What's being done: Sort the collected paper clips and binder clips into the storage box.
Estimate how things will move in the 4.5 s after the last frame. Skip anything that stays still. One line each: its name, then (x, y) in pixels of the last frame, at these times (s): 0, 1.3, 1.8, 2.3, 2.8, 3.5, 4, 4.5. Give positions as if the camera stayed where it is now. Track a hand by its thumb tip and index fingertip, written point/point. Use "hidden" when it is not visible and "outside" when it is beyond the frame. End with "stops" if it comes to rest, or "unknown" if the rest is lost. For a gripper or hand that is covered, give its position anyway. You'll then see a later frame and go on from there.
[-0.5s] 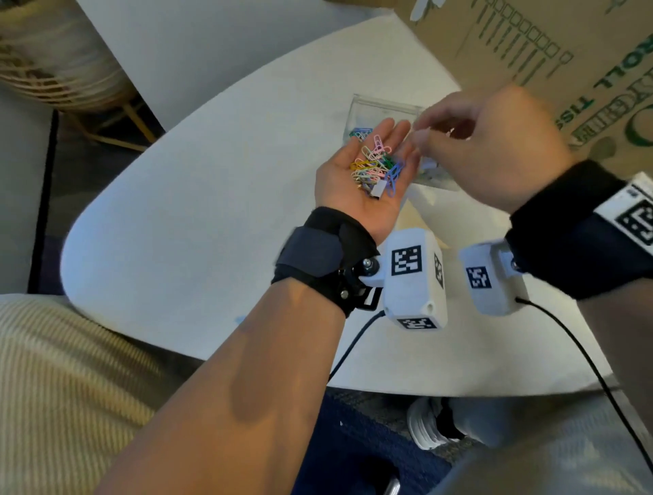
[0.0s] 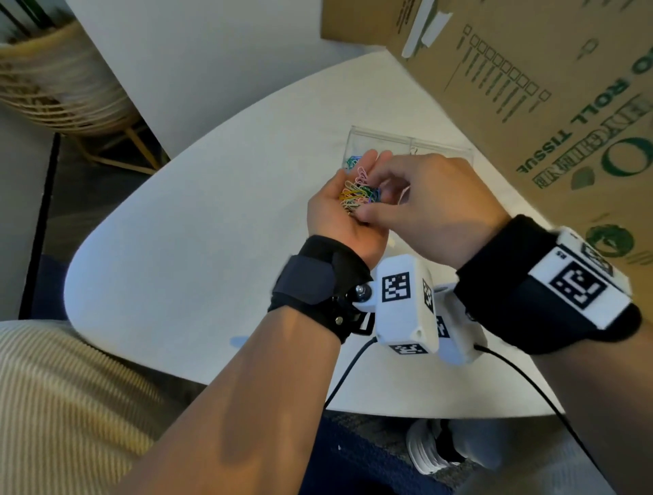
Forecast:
bunch of colorful paper clips: (358, 192) (365, 204) (357, 207) (361, 215) (351, 219) (344, 212) (344, 209) (337, 213)
left hand: (351, 169)/(385, 154) (354, 180)/(388, 165) (349, 182)/(383, 170) (358, 188)/(391, 177) (344, 193)/(377, 180) (342, 189)/(363, 181) (334, 191)/(363, 171) (328, 188)/(355, 171)
right hand: (359, 207)/(362, 187) (442, 145)/(439, 155) (459, 143)/(446, 144) (439, 183)/(436, 178) (445, 152)/(439, 149) (344, 224)/(342, 208) (368, 137)/(377, 128) (335, 171)/(342, 173)

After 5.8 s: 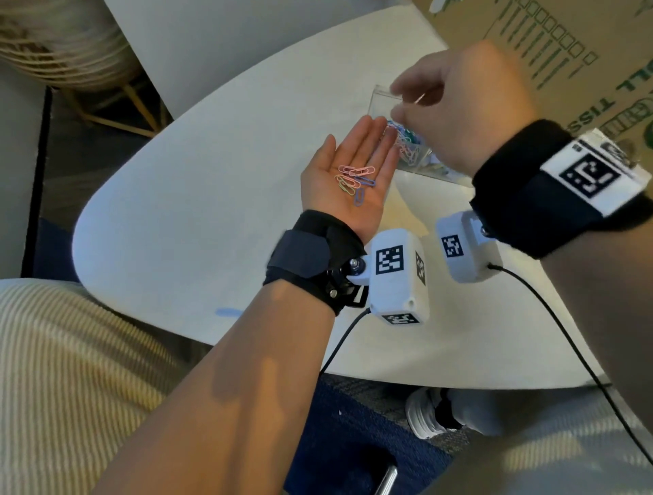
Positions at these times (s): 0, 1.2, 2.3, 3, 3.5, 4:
bunch of colorful paper clips: (354, 179) (359, 174) (391, 152) (394, 141) (396, 133) (396, 133)
left hand: (341, 138)/(382, 122) (352, 147)/(394, 134) (349, 148)/(389, 137) (346, 150)/(394, 146) (365, 70)/(374, 74) (378, 73)/(379, 96)
right hand: (392, 108)/(387, 94) (365, 178)/(352, 179) (385, 143)/(383, 136) (372, 173)/(353, 171) (434, 71)/(430, 94) (497, 104)/(482, 133)

